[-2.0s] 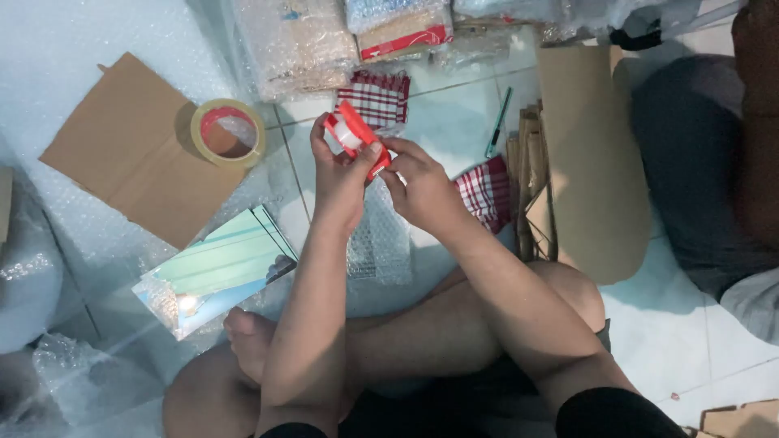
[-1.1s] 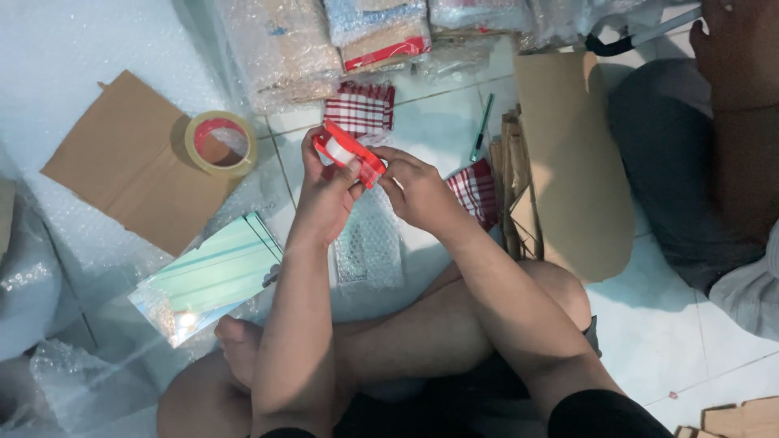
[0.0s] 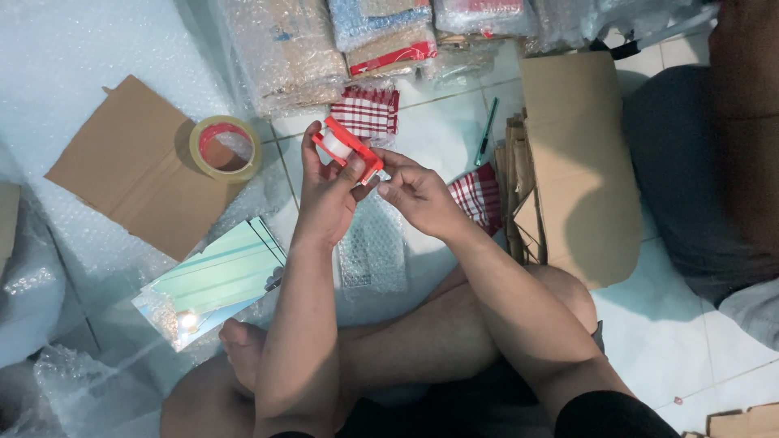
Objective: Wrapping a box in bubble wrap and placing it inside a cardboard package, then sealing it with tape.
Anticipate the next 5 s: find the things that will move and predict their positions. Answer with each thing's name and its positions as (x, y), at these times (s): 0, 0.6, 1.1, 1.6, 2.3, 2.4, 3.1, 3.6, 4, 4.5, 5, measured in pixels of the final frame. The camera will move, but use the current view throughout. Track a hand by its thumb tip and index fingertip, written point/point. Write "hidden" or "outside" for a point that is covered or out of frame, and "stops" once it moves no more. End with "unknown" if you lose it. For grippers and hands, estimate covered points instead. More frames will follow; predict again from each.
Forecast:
red tape dispenser: (347, 150) (343, 151) (435, 121) stops
bubble-wrapped light blue flat box: (371, 237) (371, 237) (371, 237) (371, 237) (371, 237) (371, 237) (375, 211) (383, 205) (381, 207) (370, 205) (367, 202)
left hand: (357, 161)/(313, 124) (367, 168)/(317, 131) (352, 161)/(300, 128) (389, 170)/(373, 139) (392, 166)/(388, 162) (393, 171)/(391, 166) (346, 162)/(332, 136) (373, 172)/(364, 152) (377, 187)/(372, 172) (363, 174)/(356, 187) (363, 181)/(359, 198)
right hand: (383, 188)/(387, 196) (380, 185)/(393, 187) (438, 151)/(487, 105) (424, 159)/(419, 128) (402, 171)/(391, 148) (401, 156)/(393, 145) (394, 157)/(428, 100) (405, 157)/(441, 89) (404, 176)/(433, 78) (423, 185)/(439, 108) (414, 177)/(449, 87)

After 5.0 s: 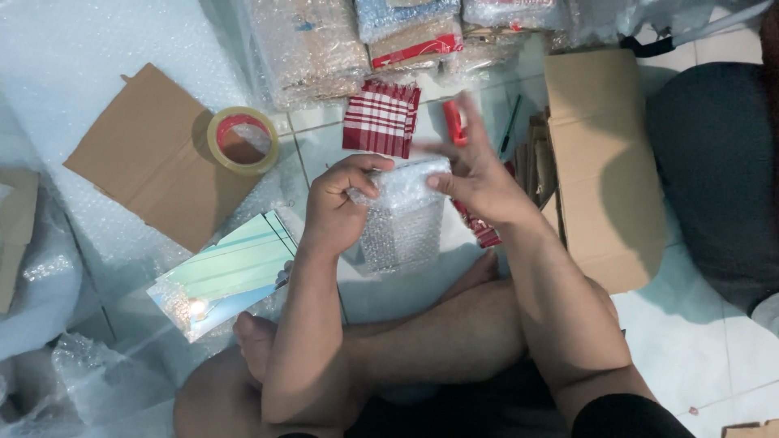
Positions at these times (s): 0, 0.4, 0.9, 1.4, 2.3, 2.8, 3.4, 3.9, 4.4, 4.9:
bubble-wrapped light blue flat box: (400, 211) (420, 185) (443, 226) (432, 215) (425, 217) (415, 217) (411, 214) (404, 213) stops
left hand: (379, 184)/(375, 201) (376, 188)/(388, 185) (400, 239)/(423, 201) (390, 226)/(421, 200) (379, 224)/(412, 192) (379, 223)/(409, 186) (375, 221)/(402, 181) stops
right hand: (431, 180)/(471, 91) (440, 178)/(478, 84) (435, 203)/(449, 97) (436, 198)/(442, 102) (449, 168)/(449, 156) (423, 219)/(418, 214) (419, 225)/(413, 188) (397, 209)/(421, 183) (399, 205)/(404, 162) (397, 217)/(400, 158)

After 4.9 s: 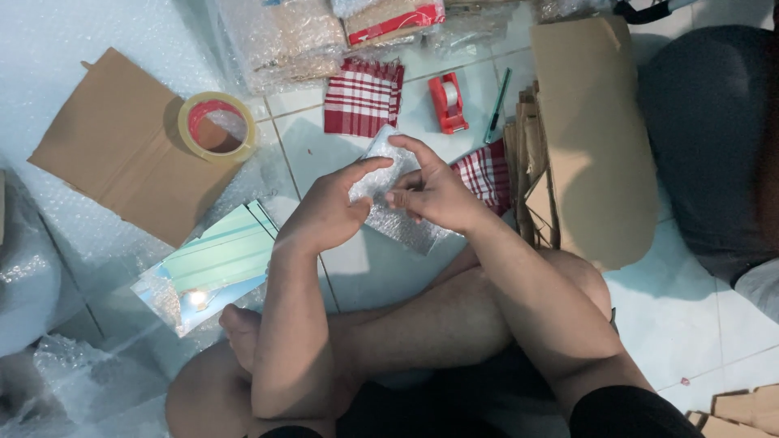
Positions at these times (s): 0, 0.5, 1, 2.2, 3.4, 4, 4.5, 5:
red tape dispenser: (447, 102) (447, 102) (447, 102) (447, 102) (446, 94) (441, 300) (452, 436) (446, 436)
bubble-wrapped light blue flat box: (392, 191) (389, 191) (386, 192) (387, 186) (387, 214) stops
left hand: (363, 202)/(390, 161) (362, 203)/(386, 159) (362, 203)/(387, 159) (355, 203)/(380, 165) (312, 207)/(295, 186) (391, 394)/(357, 348) outside outside/(419, 429)
right hand: (388, 200)/(391, 139) (384, 194)/(392, 140) (382, 193)/(392, 140) (396, 191)/(406, 145) (447, 120)/(480, 92) (467, 336)/(484, 300) outside outside

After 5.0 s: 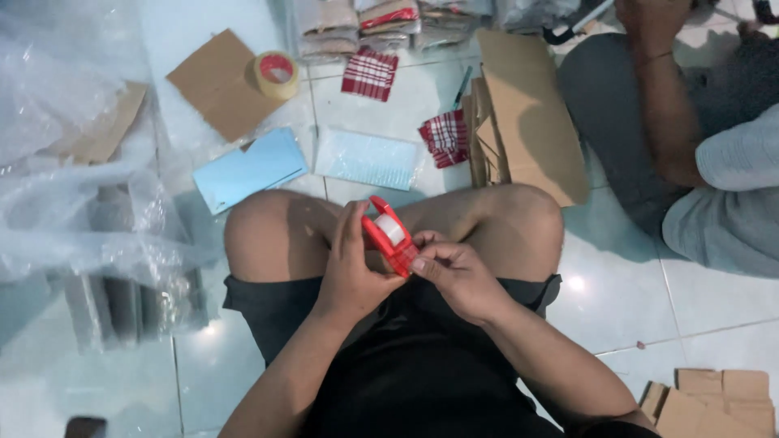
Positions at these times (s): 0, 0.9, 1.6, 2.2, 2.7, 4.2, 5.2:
red tape dispenser: (391, 236) (367, 37) (367, 16) (369, 23) (369, 32) (387, 22) (387, 22)
bubble-wrapped light blue flat box: (366, 159) (366, 159) (366, 159) (366, 159) (366, 159) (388, 112) (380, 84)
left hand: (408, 264)/(366, 200) (390, 97)/(355, 41) (374, 74)/(358, 41) (382, 75)/(355, 48) (382, 81)/(349, 54) (372, 114)/(383, 101) (379, 84)/(378, 71)
right hand: (411, 260)/(412, 274) (393, 114)/(390, 122) (387, 118)/(384, 117) (379, 91)/(381, 99) (387, 96)/(388, 98) (475, 66)/(474, 65) (390, 88)/(438, 18)

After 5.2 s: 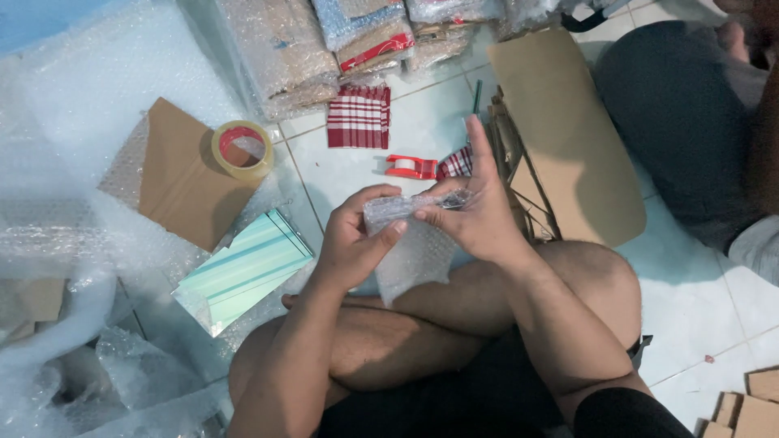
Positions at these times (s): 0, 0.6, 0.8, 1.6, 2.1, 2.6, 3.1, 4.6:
bubble-wrapped light blue flat box: (413, 241) (412, 255) (411, 263) (407, 267) (418, 266) (410, 279) (413, 272) (383, 260)
left hand: (409, 228)/(403, 202) (389, 226)/(394, 223) (380, 225)/(386, 233) (385, 260)/(405, 282) (378, 262)/(403, 279) (386, 301)/(416, 287) (385, 285)/(415, 269) (359, 267)/(390, 221)
right hand: (421, 215)/(476, 120) (432, 223)/(502, 125) (440, 226)/(504, 140) (440, 247)/(477, 127) (436, 260)/(468, 142) (423, 277)/(420, 162) (428, 262)/(441, 129) (393, 260)/(398, 196)

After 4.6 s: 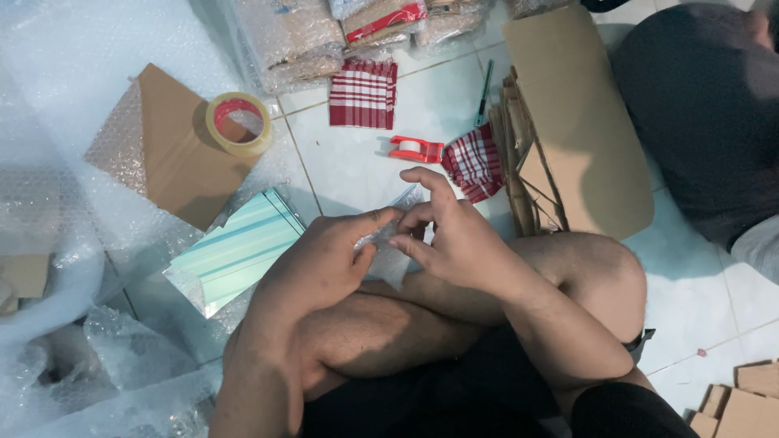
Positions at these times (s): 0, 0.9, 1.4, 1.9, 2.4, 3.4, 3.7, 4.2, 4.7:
bubble-wrapped light blue flat box: (389, 243) (392, 238) (389, 236) (390, 231) (392, 234) (387, 135) (402, 125) (419, 202) (413, 216)
left hand: (364, 250)/(396, 203) (363, 252)/(393, 208) (362, 250)/(392, 208) (360, 250)/(387, 204) (355, 258)/(394, 216) (302, 156)/(283, 102) (308, 149)/(290, 105) (415, 197)/(399, 149) (401, 183)/(397, 170)
right hand: (398, 243)/(406, 176) (399, 239)/(413, 151) (401, 234)/(423, 145) (403, 217)/(426, 151) (395, 214)/(431, 159) (510, 112)/(488, 94) (485, 127)/(481, 123) (452, 202)/(442, 180) (437, 195)/(446, 165)

